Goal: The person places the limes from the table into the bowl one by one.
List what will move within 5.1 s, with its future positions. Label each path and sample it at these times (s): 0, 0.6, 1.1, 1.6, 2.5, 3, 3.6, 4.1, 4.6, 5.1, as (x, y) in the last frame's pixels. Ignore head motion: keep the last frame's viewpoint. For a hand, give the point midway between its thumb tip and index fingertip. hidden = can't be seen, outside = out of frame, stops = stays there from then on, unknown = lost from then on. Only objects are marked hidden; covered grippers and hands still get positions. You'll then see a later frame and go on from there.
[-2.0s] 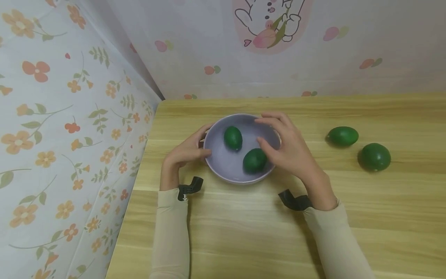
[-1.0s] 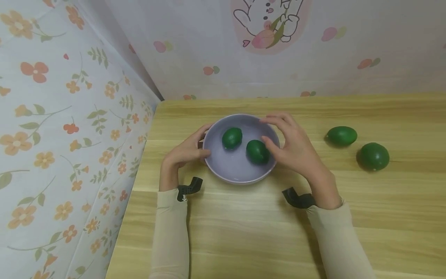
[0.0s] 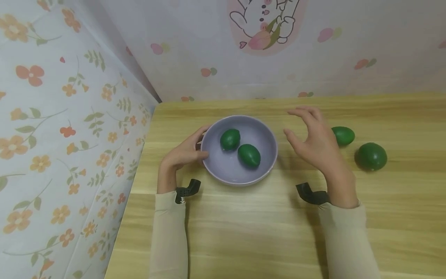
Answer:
right hand: (290, 122) (295, 122) (298, 122) (302, 122) (306, 121) (310, 121) (317, 121) (324, 121) (329, 122) (333, 123)

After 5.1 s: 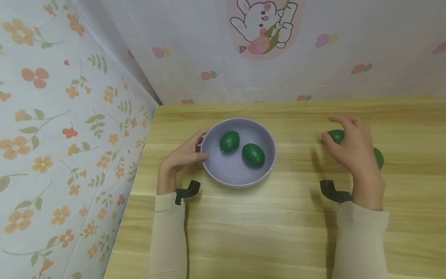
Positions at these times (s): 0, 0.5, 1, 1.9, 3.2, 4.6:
green lime: (378, 158) (378, 158) hidden hidden (369, 157) (368, 156)
right hand: (331, 126) (334, 127) (343, 129) (353, 131) (370, 147) (373, 149)

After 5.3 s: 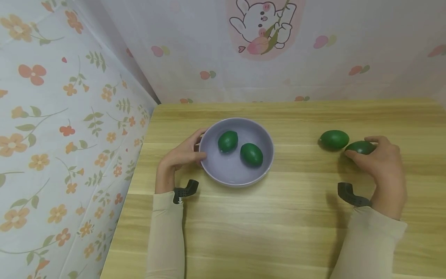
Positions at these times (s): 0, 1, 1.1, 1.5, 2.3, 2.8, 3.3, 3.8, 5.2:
green lime: (360, 151) (359, 145) (360, 144) (358, 140) (351, 135) (347, 132) (344, 132) (340, 131) (337, 131)
right hand: (365, 145) (364, 139) (364, 137) (360, 134) (353, 129) (349, 127) (346, 127) (343, 127) (340, 129)

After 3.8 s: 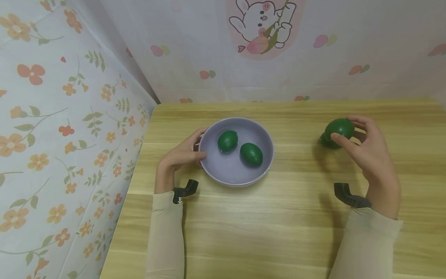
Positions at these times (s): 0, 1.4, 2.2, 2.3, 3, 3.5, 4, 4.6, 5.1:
green lime: (339, 131) (336, 131) (326, 130) (325, 130) (322, 129) (322, 129) (324, 129) (321, 129) (318, 130)
right hand: (343, 126) (340, 128) (330, 127) (329, 126) (325, 126) (326, 126) (328, 126) (325, 126) (322, 126)

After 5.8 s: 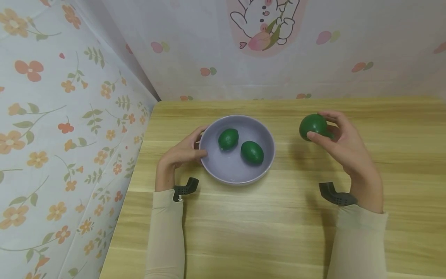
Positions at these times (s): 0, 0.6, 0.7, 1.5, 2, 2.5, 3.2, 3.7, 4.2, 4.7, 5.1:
green lime: (314, 127) (301, 127) (301, 128) (297, 128) (290, 129) (280, 131) (265, 137) (263, 138) stops
right hand: (317, 124) (305, 125) (304, 125) (299, 125) (291, 126) (281, 129) (264, 136) (260, 139) stops

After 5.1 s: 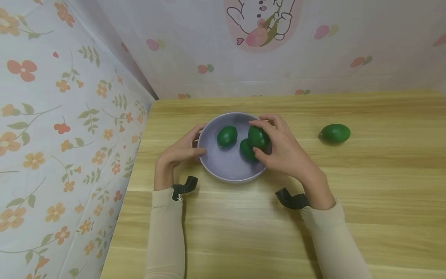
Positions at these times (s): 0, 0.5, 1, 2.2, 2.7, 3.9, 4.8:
green lime: (259, 137) (244, 147) stops
right hand: (255, 137) (261, 132) (268, 128) (285, 125) (292, 125) (303, 123) (307, 125)

